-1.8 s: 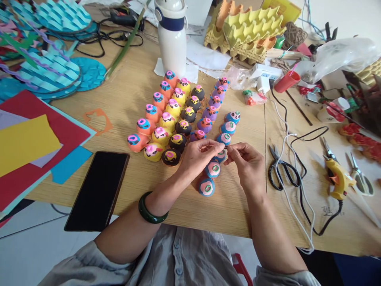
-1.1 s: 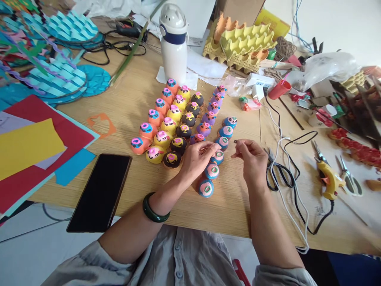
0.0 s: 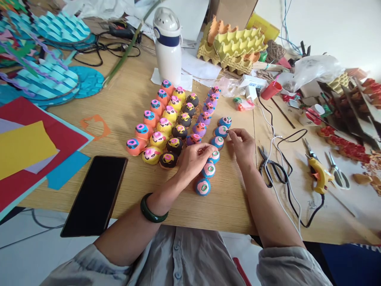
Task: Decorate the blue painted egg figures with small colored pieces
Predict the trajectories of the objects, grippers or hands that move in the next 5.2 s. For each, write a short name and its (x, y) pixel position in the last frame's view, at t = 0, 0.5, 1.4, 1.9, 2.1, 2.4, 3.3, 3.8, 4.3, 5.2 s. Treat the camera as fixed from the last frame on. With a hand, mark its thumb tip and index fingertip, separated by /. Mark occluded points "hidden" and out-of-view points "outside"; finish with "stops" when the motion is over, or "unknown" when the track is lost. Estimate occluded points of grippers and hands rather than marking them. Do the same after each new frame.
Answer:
left hand: (215, 146)/(217, 152) (216, 146)/(217, 153) (208, 132)/(215, 138) (211, 132)/(226, 136) (223, 146)/(220, 142) (225, 149)/(219, 152) (223, 146)/(217, 152) (220, 144)/(215, 153) (222, 146)/(216, 154) (213, 143)/(214, 141)
right hand: (230, 131)/(229, 133) (229, 130)/(229, 132) (237, 137)/(232, 133) (206, 155)/(206, 153) (218, 154)/(217, 150) (219, 153)/(218, 148) (220, 152)/(220, 149) (218, 153)/(218, 150) (219, 153)/(218, 154) (223, 147)/(224, 153)

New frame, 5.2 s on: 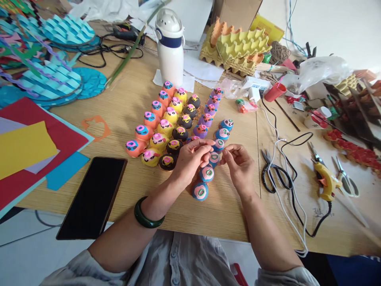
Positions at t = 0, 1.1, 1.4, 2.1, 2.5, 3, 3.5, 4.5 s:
left hand: (213, 146)/(214, 144) (224, 155)/(224, 156) (223, 154)/(222, 154) (217, 147)/(219, 147) (224, 154)/(223, 153) (227, 153)/(222, 157) (223, 153)/(221, 155) (221, 148)/(222, 148)
right hand: (224, 150)/(225, 156) (225, 150)/(222, 164) (224, 150)/(221, 158) (227, 147)/(225, 159) (225, 148)/(224, 164) (224, 148)/(222, 163) (223, 149)/(222, 162) (223, 150)/(221, 159)

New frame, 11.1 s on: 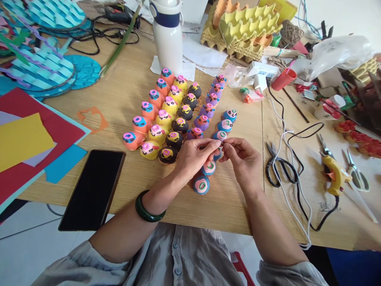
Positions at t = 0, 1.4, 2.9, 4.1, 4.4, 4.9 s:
tiny dark decorative piece: (222, 142) (221, 141) (222, 143) (227, 121) stops
left hand: (223, 140)/(221, 149) (220, 137)/(218, 152) (221, 143)/(219, 146) (225, 122)/(223, 124) stops
right hand: (223, 143)/(225, 142) (222, 143)/(224, 141) (226, 140)/(223, 142) (236, 139)/(230, 138) stops

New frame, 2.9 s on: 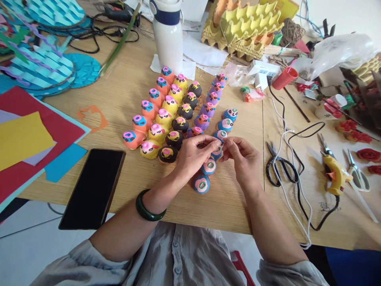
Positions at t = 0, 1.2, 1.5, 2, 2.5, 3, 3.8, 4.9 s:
tiny dark decorative piece: (223, 142) (227, 120) stops
left hand: (222, 142)/(219, 145) (226, 121)/(224, 124) (225, 121)/(223, 124) (226, 121)/(224, 123) (226, 119)/(222, 122) (223, 115)/(222, 120) (234, 110)/(236, 117) (229, 136)/(224, 138)
right hand: (227, 139)/(224, 141) (236, 139)/(231, 137) (236, 138)/(231, 138) (236, 139)/(231, 138) (236, 139)/(231, 137) (237, 139)/(232, 135) (241, 137)/(238, 133) (227, 144)/(227, 137)

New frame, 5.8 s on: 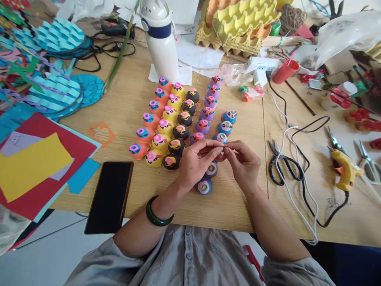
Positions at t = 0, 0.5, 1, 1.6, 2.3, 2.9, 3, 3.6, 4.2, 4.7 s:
left hand: (225, 147)/(223, 146) (226, 150)/(225, 145) (220, 142)/(216, 144) (220, 144)/(217, 145) (215, 143)/(217, 144) (229, 154)/(229, 151) (228, 154)/(228, 155) (225, 149)/(225, 150) (222, 150)/(222, 150) (222, 148)/(224, 143)
right hand: (224, 149)/(223, 149) (224, 149)/(224, 150) (236, 139)/(232, 140) (237, 138)/(233, 149) (230, 141)/(229, 152) (227, 144)/(227, 161) (226, 144)/(226, 161) (226, 144)/(225, 159) (225, 146)/(223, 158) (230, 143)/(227, 151)

